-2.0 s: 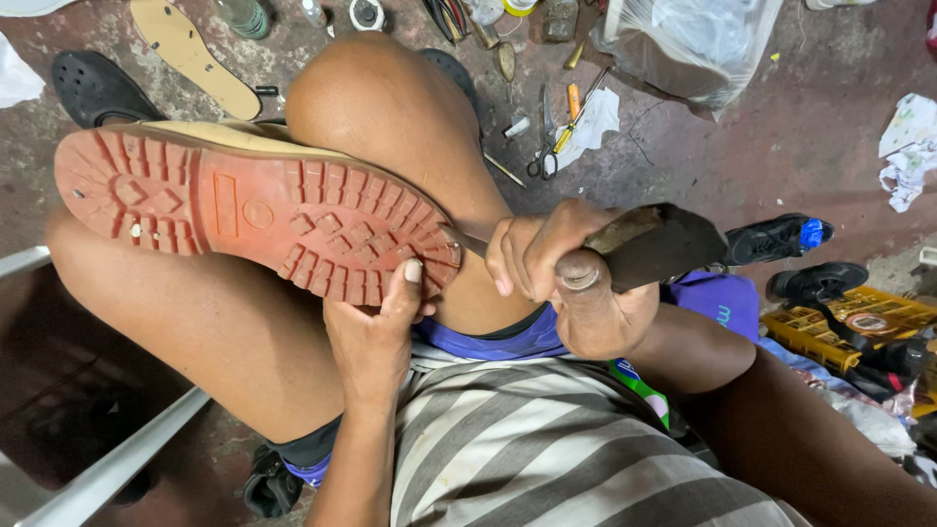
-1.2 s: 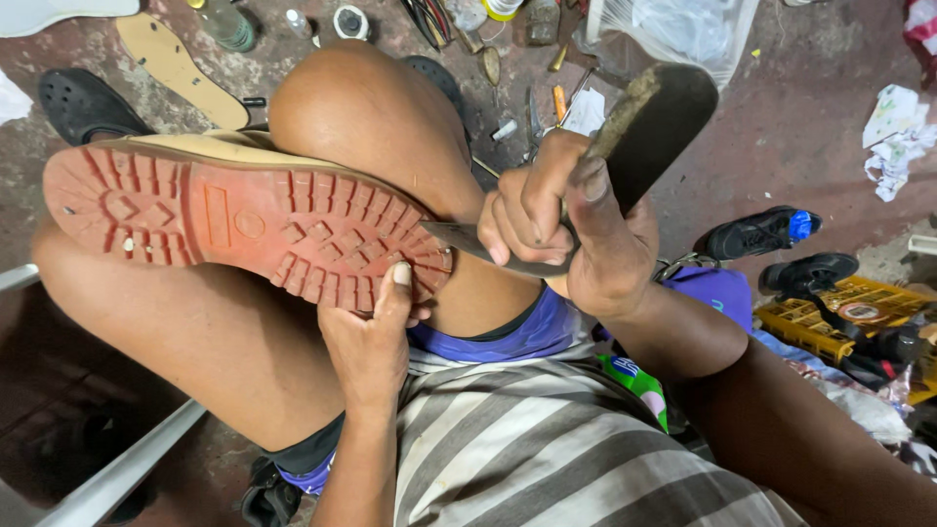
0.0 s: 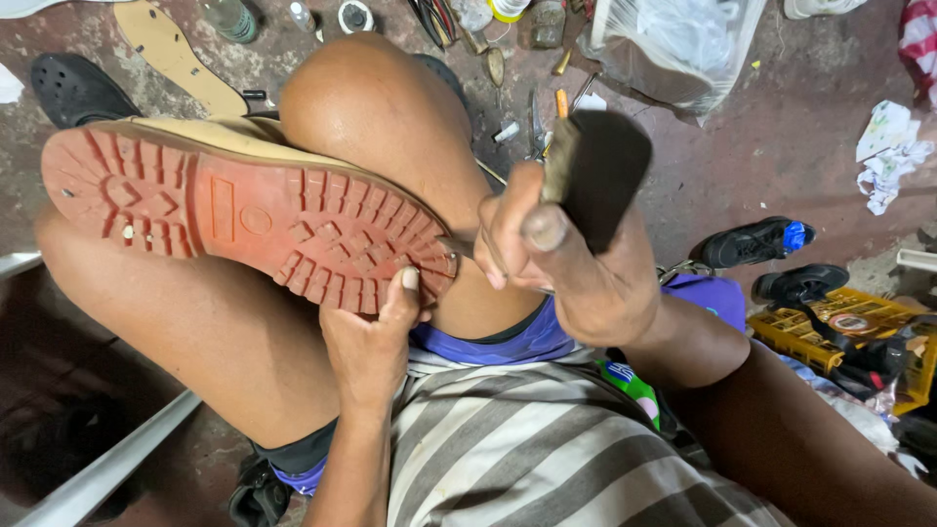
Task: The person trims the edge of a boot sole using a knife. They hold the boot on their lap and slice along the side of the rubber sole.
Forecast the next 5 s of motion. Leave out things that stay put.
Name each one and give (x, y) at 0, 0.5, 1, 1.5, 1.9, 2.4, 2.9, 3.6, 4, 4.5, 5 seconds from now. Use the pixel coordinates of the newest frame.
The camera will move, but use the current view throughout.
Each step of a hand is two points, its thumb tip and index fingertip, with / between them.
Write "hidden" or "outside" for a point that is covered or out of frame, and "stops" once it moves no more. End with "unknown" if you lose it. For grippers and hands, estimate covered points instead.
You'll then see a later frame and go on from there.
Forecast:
tan boot with red rubber sole: (252, 214) (242, 214) (269, 237) (268, 230) (266, 230) (268, 226) (266, 229) (255, 229) (260, 231) (269, 227) (268, 222)
curved knife with dark handle: (586, 205) (590, 260) (644, 270) (617, 319) (665, 324) (644, 287) (621, 276) (609, 266) (656, 276) (739, 418) (639, 274)
left hand: (410, 267)/(403, 256) (408, 266)/(406, 263) (421, 297)/(414, 285) (421, 287)/(416, 284) (420, 290)/(414, 282) (425, 287)/(420, 288) (427, 288)/(420, 290) (425, 285)/(421, 290) (422, 292)/(406, 280) (419, 286)/(400, 269) (418, 283)/(399, 259)
right hand: (546, 218)/(525, 254) (543, 287)/(517, 289) (622, 279)/(578, 300) (592, 342)/(553, 350) (633, 332)/(582, 355) (606, 316)/(572, 330) (584, 305)/(542, 311) (569, 297)/(537, 290) (635, 305)/(578, 323) (718, 425)/(639, 426) (614, 308)/(566, 319)

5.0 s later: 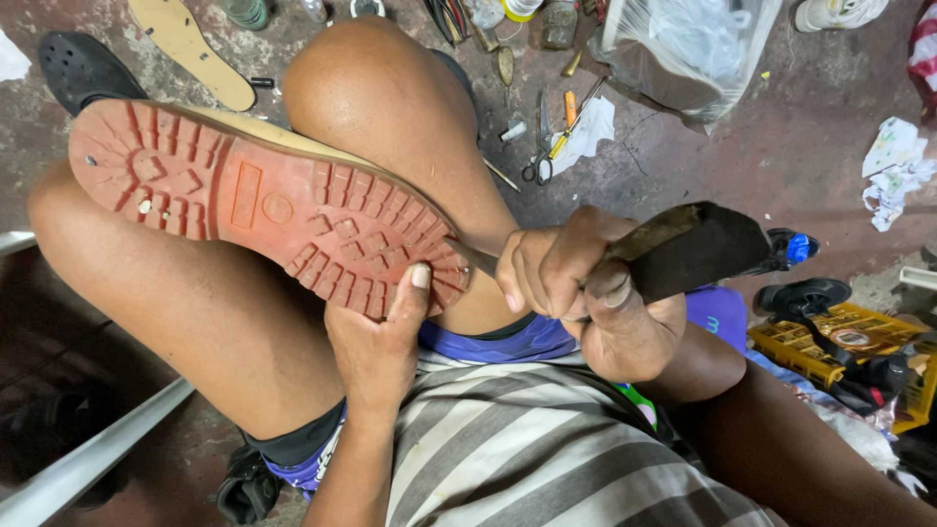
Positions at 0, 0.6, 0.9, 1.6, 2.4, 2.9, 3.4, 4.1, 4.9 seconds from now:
tan boot with red rubber sole: (271, 203) (268, 206) (272, 208) (268, 204) (283, 206) (303, 212) (291, 214) (288, 223) (278, 226)
curved knife with dark handle: (647, 259) (638, 254) (615, 242) (612, 270) (612, 257) (620, 233) (658, 285) (600, 233) (595, 231)
left hand: (420, 270)/(401, 247) (419, 272)/(405, 251) (420, 273)/(404, 253) (422, 272)/(408, 246) (421, 274)/(415, 254) (424, 272)/(406, 250) (423, 275)/(412, 262) stops
right hand: (623, 292)/(571, 305) (608, 288)/(564, 304) (570, 265)/(552, 297) (571, 299)/(539, 302) (572, 282)/(555, 294) (583, 259)/(566, 270) (613, 329)/(603, 328) (542, 262)/(550, 288) (571, 264)/(537, 275)

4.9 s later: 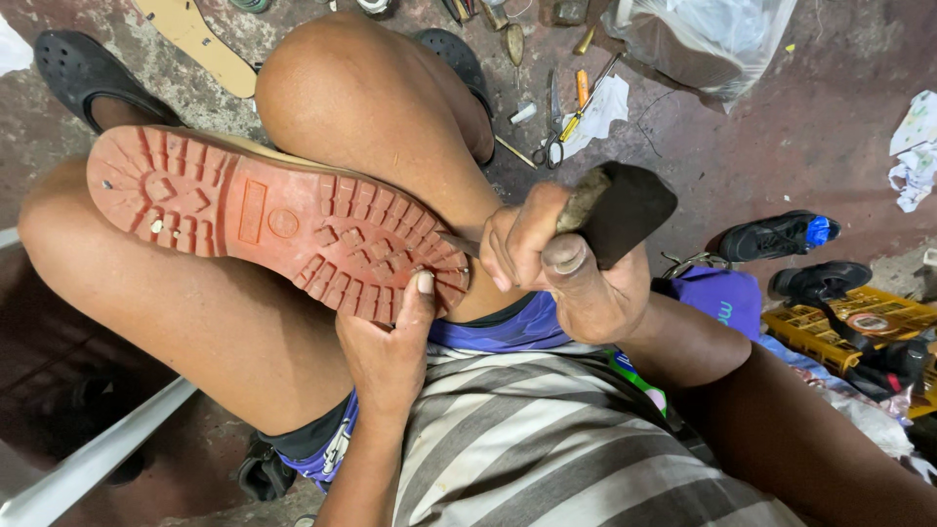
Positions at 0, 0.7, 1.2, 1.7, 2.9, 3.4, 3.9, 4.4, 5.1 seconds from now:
tan boot with red rubber sole: (278, 220) (286, 230) (290, 225) stops
curved knife with dark handle: (597, 225) (631, 280) (613, 253) (596, 240) (629, 267) (604, 245) (593, 231) (568, 218) (615, 247)
left hand: (424, 277)/(410, 262) (426, 282)/(414, 266) (430, 283)/(415, 265) (431, 284)/(419, 265) (435, 285)/(417, 262) (437, 287)/(423, 268) (439, 290)/(424, 269) (438, 285)/(426, 269) (421, 287)/(412, 273)
right hand: (571, 260)/(538, 270) (592, 295)/(555, 313) (568, 279)/(541, 301) (561, 268)/(535, 279) (596, 300)/(569, 319) (553, 274)/(551, 307) (541, 262)/(542, 293) (510, 246)/(510, 270) (570, 281)/(546, 294)

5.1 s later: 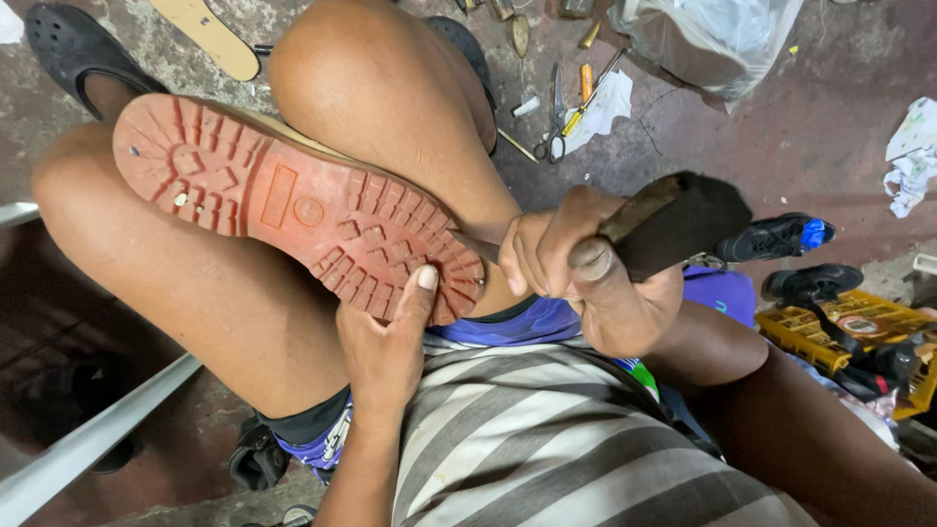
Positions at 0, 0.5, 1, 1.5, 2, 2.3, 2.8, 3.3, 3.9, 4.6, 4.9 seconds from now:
curved knife with dark handle: (638, 237) (661, 268) (618, 244) (597, 240) (621, 163) (603, 252) (637, 253) (588, 206) (639, 246) (617, 270) (620, 259)
right hand: (593, 270)/(563, 285) (628, 301)/(587, 313) (574, 272)/(550, 287) (544, 259)/(532, 272) (632, 128)/(586, 190) (556, 280)/(545, 296) (587, 280)/(571, 300) (541, 235)/(541, 257) (595, 287)/(563, 292) (558, 294)/(541, 307) (559, 283)/(544, 296)

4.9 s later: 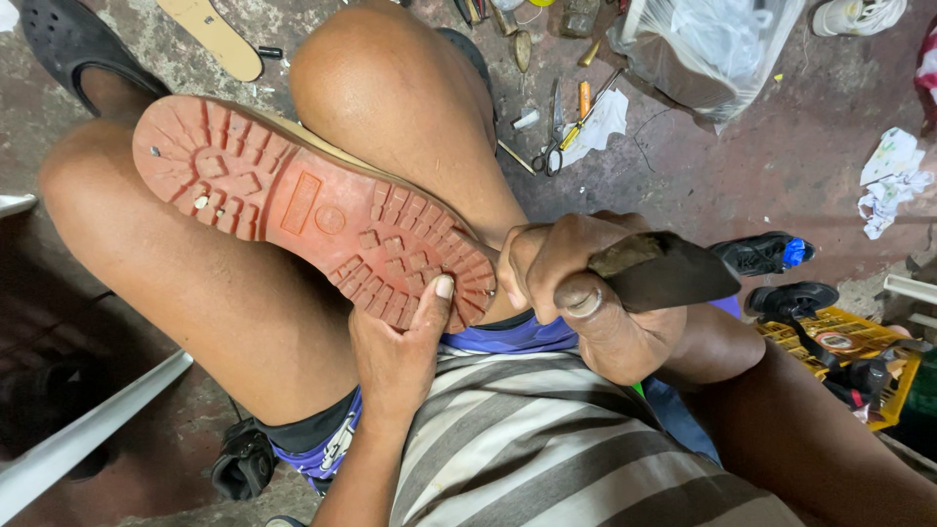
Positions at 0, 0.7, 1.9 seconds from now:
curved knife with dark handle: (630, 272) (603, 245) (657, 317)
right hand: (571, 294)/(551, 305) (547, 268)/(532, 276) (666, 349)/(604, 359)

